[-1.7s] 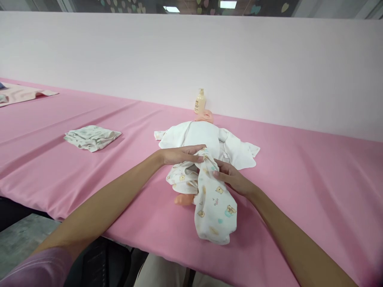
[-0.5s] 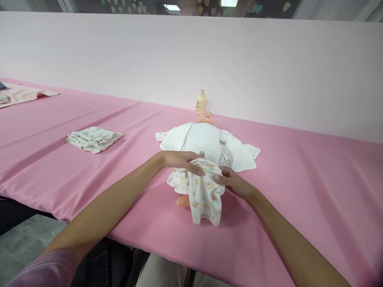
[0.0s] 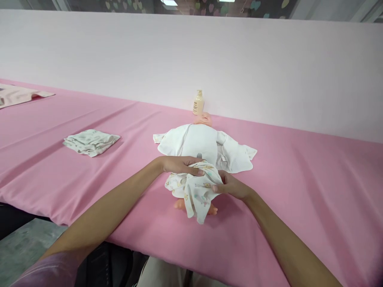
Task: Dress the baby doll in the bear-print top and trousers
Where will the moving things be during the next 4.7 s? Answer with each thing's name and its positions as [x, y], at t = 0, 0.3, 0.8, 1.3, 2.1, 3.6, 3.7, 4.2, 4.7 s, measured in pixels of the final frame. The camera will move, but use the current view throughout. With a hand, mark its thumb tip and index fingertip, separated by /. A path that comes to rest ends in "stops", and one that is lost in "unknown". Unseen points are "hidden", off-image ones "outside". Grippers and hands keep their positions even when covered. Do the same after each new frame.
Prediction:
bear-print baby trousers: [196, 186] [200, 188] [195, 188] [197, 186] [197, 188] [209, 208] [209, 207] [208, 205] [208, 201]
left hand: [205, 175]/[210, 176] [193, 192]/[199, 187] [196, 185]/[207, 180] [191, 190]/[199, 185] [193, 188]/[191, 183] [201, 210]/[208, 190] [201, 211]/[209, 190] [203, 204]/[208, 188] [210, 201]/[207, 178]
right hand: [209, 190]/[201, 185] [215, 179]/[210, 184] [205, 203]/[198, 188] [206, 190]/[200, 185] [193, 190]/[195, 186] [220, 218]/[229, 211] [220, 217]/[228, 210] [217, 213]/[219, 203] [215, 205]/[216, 197]

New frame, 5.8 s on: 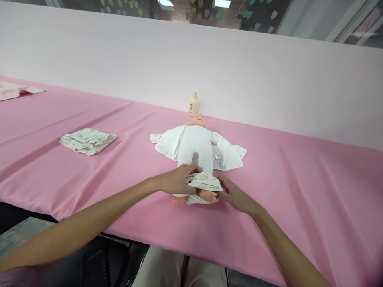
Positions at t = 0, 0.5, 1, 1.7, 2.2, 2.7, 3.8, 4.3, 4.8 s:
bear-print baby trousers: [202, 183] [195, 178] [195, 180] [195, 178] [197, 175] [196, 177] [195, 172] [196, 168] [197, 169]
left hand: [197, 191]/[201, 178] [189, 157]/[189, 161] [184, 159]/[178, 167] [186, 160]/[175, 164] [183, 153]/[180, 161] [182, 152]/[192, 161] [185, 140]/[180, 147] [187, 132]/[183, 135] [184, 138]/[181, 144]
right hand: [212, 189]/[207, 180] [208, 158]/[207, 165] [209, 156]/[207, 165] [203, 160]/[210, 164] [215, 155]/[209, 163] [212, 160]/[202, 161] [209, 144]/[208, 150] [207, 133]/[210, 140] [208, 139]/[208, 147]

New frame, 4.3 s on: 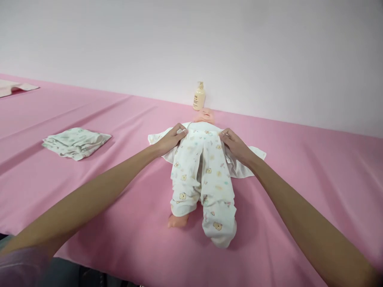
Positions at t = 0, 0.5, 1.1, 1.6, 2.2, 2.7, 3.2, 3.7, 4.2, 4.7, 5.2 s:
bear-print baby trousers: [203, 175] [205, 177] [205, 177] [203, 181] [202, 179] [202, 175] [202, 176] [203, 179] [198, 165] [199, 169] [197, 179]
left hand: [192, 130]/[187, 135] [189, 138]/[184, 145] [188, 137]/[188, 142] [187, 137]/[191, 142] [187, 134]/[184, 139] [188, 127]/[185, 133] [185, 132]/[184, 136] [181, 148]/[180, 145] [176, 209]/[175, 204] [162, 227]/[157, 229] [159, 248]/[154, 249]
right hand: [217, 131]/[221, 140] [218, 139]/[218, 148] [217, 135]/[213, 141] [218, 134]/[205, 144] [219, 135]/[220, 144] [215, 125]/[217, 132] [216, 134]/[217, 138] [223, 156]/[221, 150] [201, 210]/[197, 209] [202, 228]/[198, 232] [222, 249]/[220, 233]

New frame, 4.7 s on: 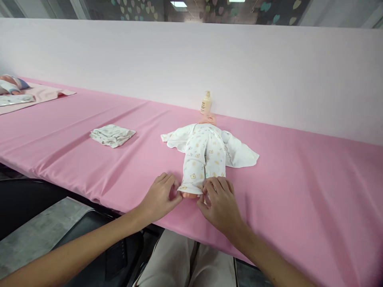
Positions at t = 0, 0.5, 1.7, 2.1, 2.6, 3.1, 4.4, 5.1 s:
bear-print baby trousers: [205, 158] [203, 165] [205, 168] [204, 171] [205, 164] stops
white baby wrap top: [234, 150] [234, 150] [234, 153] [234, 149] [232, 151] [233, 156] [240, 151] [242, 152]
left hand: [178, 192]/[175, 192] [176, 203]/[174, 202] [194, 128]/[194, 128] [202, 130]/[199, 131] [204, 125]/[200, 127] [190, 135]/[192, 133] [196, 142]/[196, 131] [196, 142]/[195, 133]
right hand: [206, 193]/[203, 194] [219, 207]/[218, 195] [228, 137]/[227, 139] [213, 130]/[214, 130] [213, 127]/[218, 129] [223, 143]/[223, 140] [219, 145]/[218, 140] [220, 144]/[217, 142]

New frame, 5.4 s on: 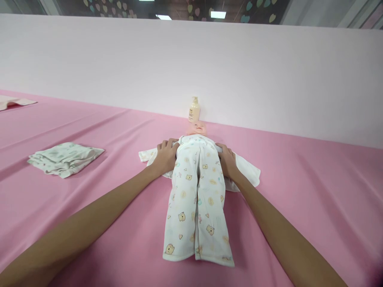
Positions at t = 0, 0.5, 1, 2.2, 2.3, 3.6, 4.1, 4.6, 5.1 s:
bear-print baby trousers: [198, 194] [198, 194] [198, 194] [197, 196] [197, 196] [199, 204] [194, 225] [191, 223] [194, 204]
baby doll: [198, 159] [197, 159] [197, 158] [199, 161] [199, 161] [198, 161] [196, 166] [197, 162] [197, 162]
white baby wrap top: [239, 169] [239, 169] [231, 171] [238, 170] [238, 170] [247, 190] [247, 190] [247, 190] [235, 177]
left hand: [181, 157]/[181, 148] [181, 159]/[180, 147] [176, 152]/[169, 140] [171, 182]/[176, 182] [172, 181]/[175, 183] [178, 209]/[185, 205] outside/[191, 267] [153, 247]/[145, 260] [190, 144]/[187, 144]
right hand: [212, 160]/[209, 157] [212, 161]/[209, 155] [218, 156]/[226, 143] [221, 190]/[219, 189] [222, 191]/[220, 192] [225, 207]/[214, 202] [206, 274]/[208, 227] [239, 245]/[238, 250] [207, 146]/[209, 145]

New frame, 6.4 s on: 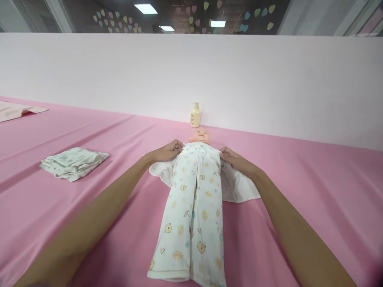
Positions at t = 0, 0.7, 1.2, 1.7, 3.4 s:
white baby wrap top: [232, 180] [231, 181] [232, 183] [230, 182] [235, 169]
left hand: [184, 150]/[184, 148] [177, 156]/[181, 149] [178, 160]/[182, 152] [179, 150]/[183, 146] [191, 156]/[194, 160]
right hand: [218, 153]/[218, 157] [220, 160]/[217, 159] [219, 166]/[216, 159] [219, 158]/[218, 152] [212, 164]/[212, 170]

